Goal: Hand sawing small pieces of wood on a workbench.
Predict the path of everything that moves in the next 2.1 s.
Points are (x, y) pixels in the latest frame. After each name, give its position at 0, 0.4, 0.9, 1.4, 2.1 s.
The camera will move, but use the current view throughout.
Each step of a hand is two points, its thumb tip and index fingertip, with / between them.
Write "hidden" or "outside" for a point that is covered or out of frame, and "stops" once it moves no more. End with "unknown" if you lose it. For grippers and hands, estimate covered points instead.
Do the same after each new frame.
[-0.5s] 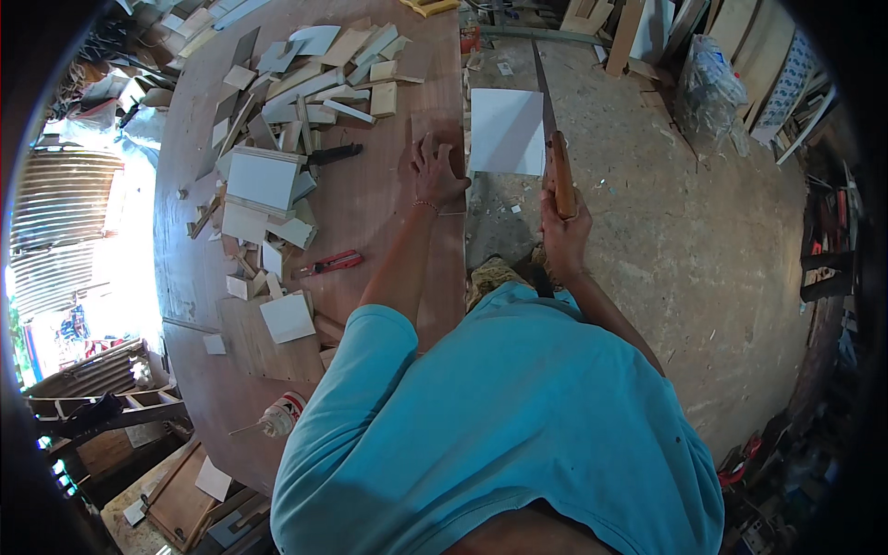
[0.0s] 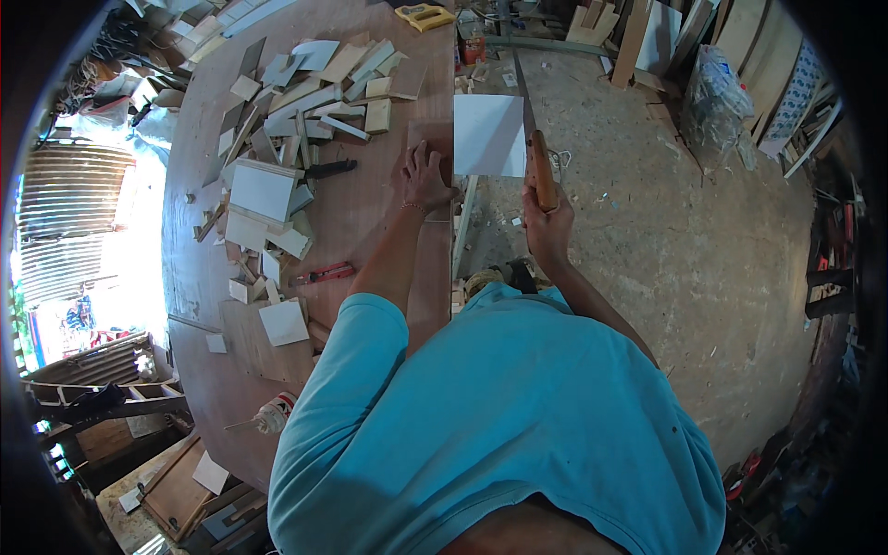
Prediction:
hand saw with wooden handle: (537, 140) (549, 126) (536, 135) (485, 142) (458, 141)
white square wood panel: (488, 135) (504, 122) (491, 136) (449, 145) (433, 149)
left hand: (454, 193)/(437, 157) (448, 189)/(429, 150) (449, 183)/(429, 151) (433, 149)/(404, 142) (450, 145)/(444, 119)
right hand: (525, 190)/(529, 187) (537, 170)/(540, 169) (522, 170)/(527, 171) (467, 177)/(475, 182) (436, 178)/(452, 178)

